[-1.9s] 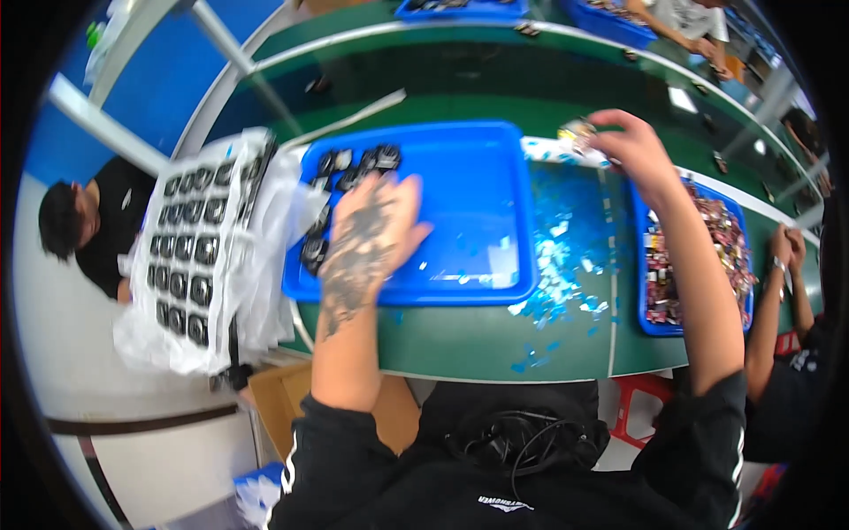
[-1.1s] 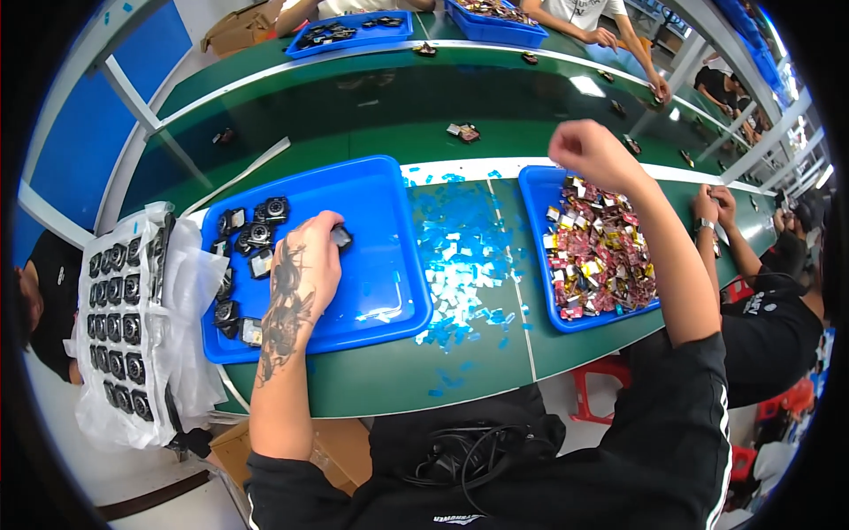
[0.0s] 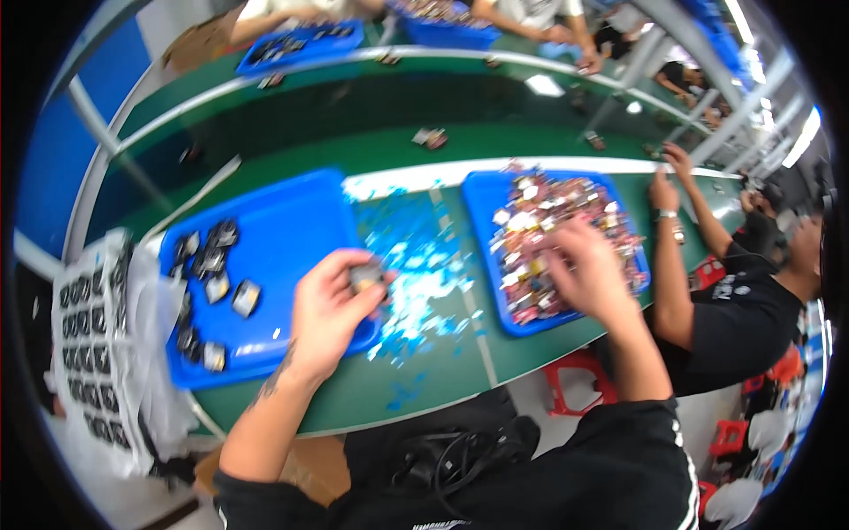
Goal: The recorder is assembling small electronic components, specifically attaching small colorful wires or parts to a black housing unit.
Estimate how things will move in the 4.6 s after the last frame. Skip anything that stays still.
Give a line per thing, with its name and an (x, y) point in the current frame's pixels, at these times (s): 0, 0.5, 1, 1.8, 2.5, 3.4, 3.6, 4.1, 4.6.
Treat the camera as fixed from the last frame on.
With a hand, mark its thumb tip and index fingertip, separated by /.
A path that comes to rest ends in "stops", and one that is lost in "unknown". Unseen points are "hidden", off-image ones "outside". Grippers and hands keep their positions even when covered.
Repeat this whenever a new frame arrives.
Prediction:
black square housing: (366, 278) (360, 292) (371, 288) (356, 281) (372, 283) (387, 278) (400, 289) stops
red circuit board with battery and wires: hidden hidden hidden hidden (539, 281) (479, 322) (433, 318) (420, 319) (411, 320)
left hand: (382, 287)/(375, 260) (371, 292)/(381, 282) (376, 288)/(376, 278) (360, 274)/(371, 266) (376, 287)/(373, 250) (425, 332)/(425, 283) (440, 353)/(429, 326) (421, 330)/(419, 320) (417, 326)/(412, 317)
right hand: (550, 256)/(549, 246) (607, 336)/(606, 311) unknown

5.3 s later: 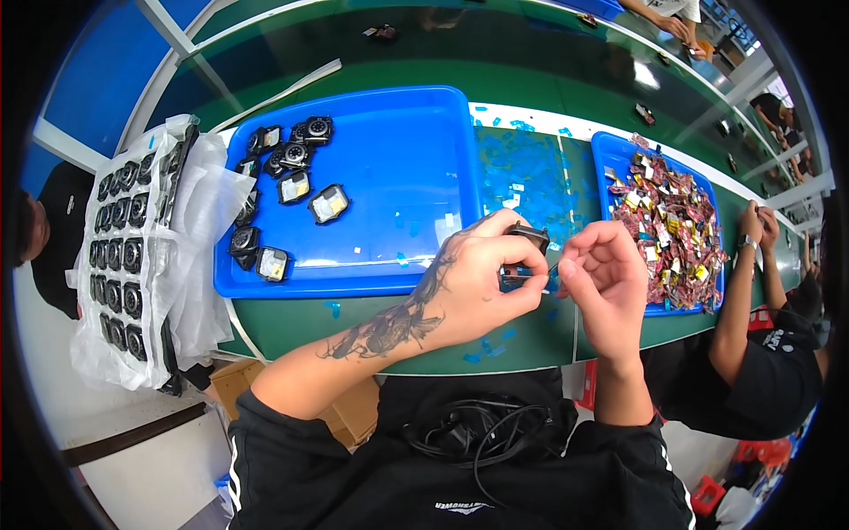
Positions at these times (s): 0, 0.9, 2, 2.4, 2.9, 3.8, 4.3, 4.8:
black square housing: (527, 241) (529, 240) (549, 228) (553, 227) (562, 241) (554, 245) (556, 238) (560, 252)
red circuit board with battery and wires: (528, 276) (552, 267) (549, 265) (546, 261) (550, 272) (567, 273) (558, 261) (560, 259)
left hand: (537, 284)/(540, 271) (538, 287)/(539, 270) (524, 251)/(536, 186) (531, 257)/(544, 208) (532, 263)/(550, 213) (526, 274)/(546, 256) (536, 277)/(552, 241) (536, 273)/(552, 237)
right hand: (561, 265)/(575, 239) (558, 265)/(566, 259) (554, 255)/(552, 237) (547, 246)/(550, 236) (551, 245)/(567, 244) (571, 265)/(570, 258) (551, 266)/(566, 244) (547, 260)/(569, 228)

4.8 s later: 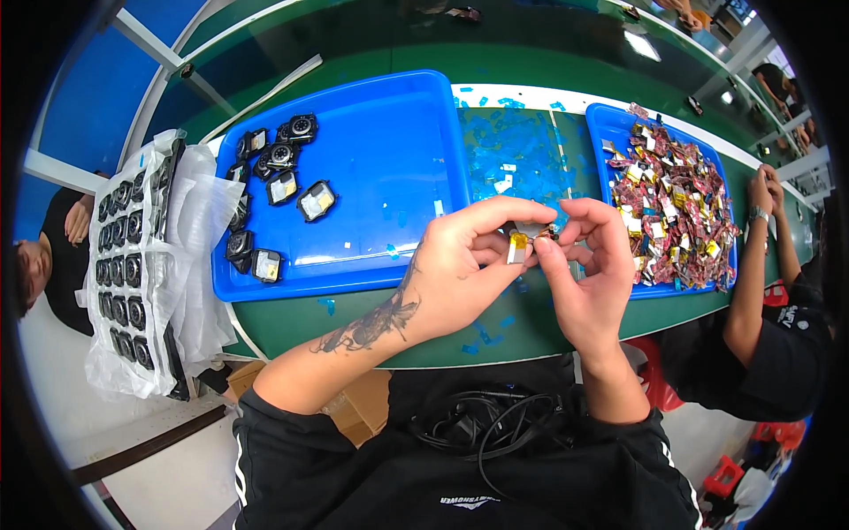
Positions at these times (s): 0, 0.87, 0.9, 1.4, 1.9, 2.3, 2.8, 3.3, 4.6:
black square housing: (531, 235) (520, 61) (519, 62) (549, 50) stops
black square housing: (316, 200) (331, 206) (332, 205) (465, 196) (479, 188) (510, 215) (516, 231) (503, 211) (523, 207)
red circuit board with battery and wires: (531, 242) (515, 60) (514, 60) (546, 49) stops
red circuit board with battery and wires: hidden hidden hidden hidden (628, 165) (548, 251) (550, 262) (540, 238) (525, 249)
left hand: (528, 256)/(543, 217) (333, 215)/(319, 195) (336, 212)/(321, 194) (469, 188)/(479, 178) (495, 208)/(507, 173) (530, 268)/(533, 249) (525, 277)/(536, 258) (516, 250)/(531, 231) (514, 240)/(523, 190)
right hand: (540, 242)/(561, 207) (520, 72)/(535, 58) (524, 70)/(539, 55) (628, 155)/(626, 146) (649, 174)/(640, 162) (559, 254)/(560, 242) (546, 232)/(551, 233) (551, 237)/(552, 221) (525, 227)/(529, 217)

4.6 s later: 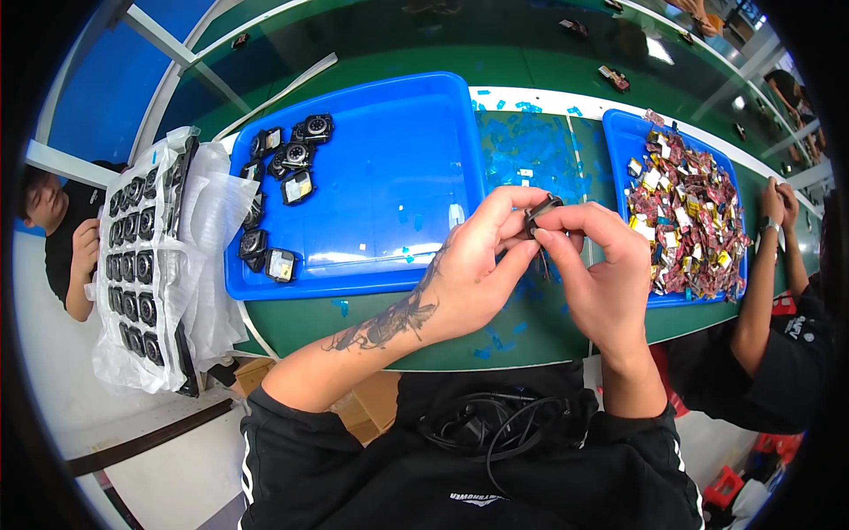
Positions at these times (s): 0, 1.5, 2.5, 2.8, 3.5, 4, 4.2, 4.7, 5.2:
black square housing: (544, 216) (544, 239) (543, 245) (541, 241) (543, 236) (430, 222) (540, 56) (589, 68) (589, 68)
black square housing: (280, 265) (280, 265) (280, 265) (280, 265) (280, 265) (280, 265) (286, 265) (350, 211) (514, 199)
red circuit board with battery and wires: (544, 257) (573, 272) (560, 240) (556, 241) (557, 237) (425, 222) (536, 51) (588, 63) (588, 63)
left hand: (533, 248)/(544, 198) (540, 272)/(549, 254) (542, 267)/(557, 224) (539, 266)/(543, 187) (544, 249)/(551, 207) (506, 244)/(502, 174) (285, 255)/(277, 221) (347, 212)/(346, 181) (512, 201)/(516, 172)
right hand: (545, 235)/(549, 225) (583, 261)/(580, 250) (558, 253)/(586, 206) (557, 258)/(581, 198) (558, 254)/(574, 207) (584, 165)/(579, 124) (541, 78)/(553, 58) (620, 73)/(621, 68) (664, 235)/(662, 220)

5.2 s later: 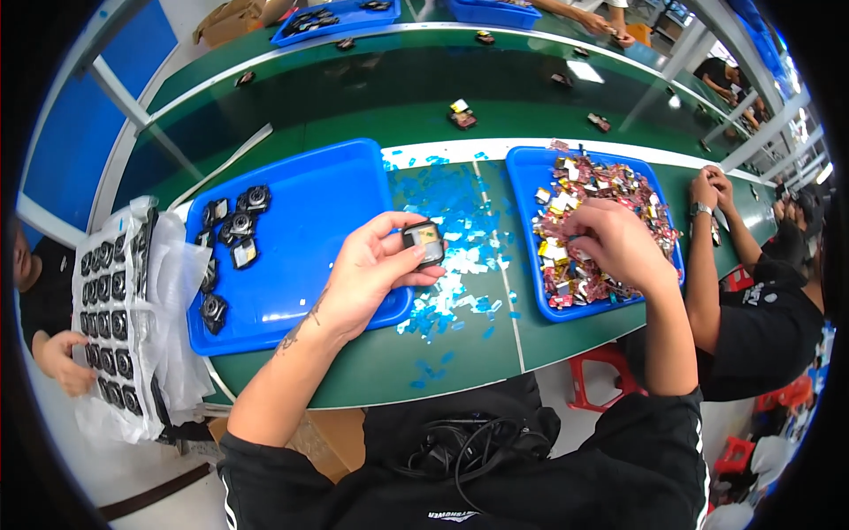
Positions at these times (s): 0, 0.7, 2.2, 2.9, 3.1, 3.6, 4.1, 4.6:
black square housing: (424, 244) (452, 255) (450, 266) (462, 274) (445, 250) (442, 244) (461, 253) (463, 252)
red circuit board with battery and wires: (570, 238) (457, 289) (468, 276) (478, 283) (495, 266) (491, 270) (464, 275) (465, 274)
left hand: (422, 246)/(426, 220) (469, 304)/(474, 274) (462, 288)/(465, 277) (464, 290)/(478, 286) (445, 265)/(459, 233) (439, 263)/(431, 208) (457, 284)/(463, 235) (458, 284)/(464, 236)
right hand: (581, 249)/(576, 235) (484, 277)/(480, 246) (478, 273)/(486, 261) (489, 276)/(483, 268) (528, 261)/(528, 252) (493, 269)/(490, 251) (465, 271)/(466, 260) (465, 269)/(467, 263)

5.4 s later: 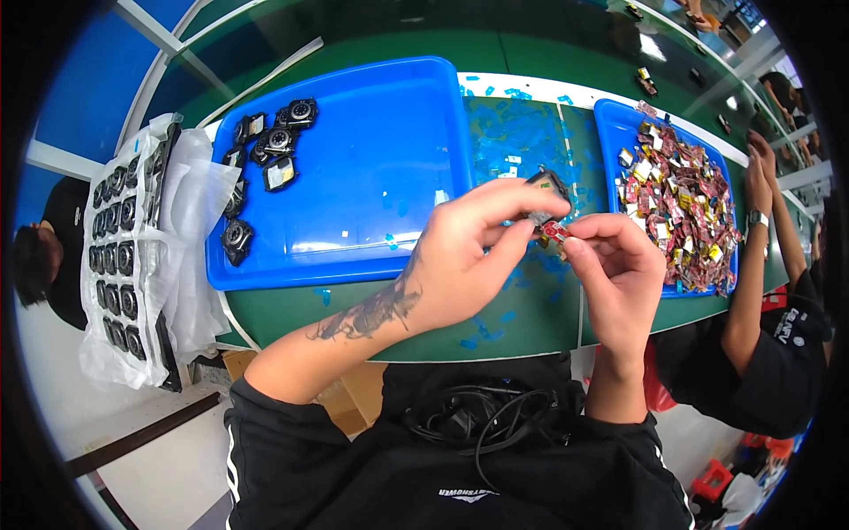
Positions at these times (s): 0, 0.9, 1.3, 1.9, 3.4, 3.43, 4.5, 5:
black square housing: (548, 192) (542, 232) (543, 231) (544, 236) (522, 227) (525, 225) (517, 197) (580, 280)
red circuit board with battery and wires: (552, 231) (557, 252) (553, 245) (541, 242) (525, 236) (526, 235) (516, 202) (578, 291)
left hand: (528, 232)/(558, 198) (537, 264)/(552, 244) (541, 262)/(559, 212) (541, 259)/(543, 194) (547, 251)/(552, 233) (548, 250)/(553, 233) (544, 207)/(545, 189) (586, 304)/(595, 286)
right hand: (568, 246)/(572, 228) (568, 259)/(589, 222) (560, 246)/(588, 209) (552, 249)/(578, 208) (560, 232)/(561, 227) (564, 230)/(566, 220) unknown

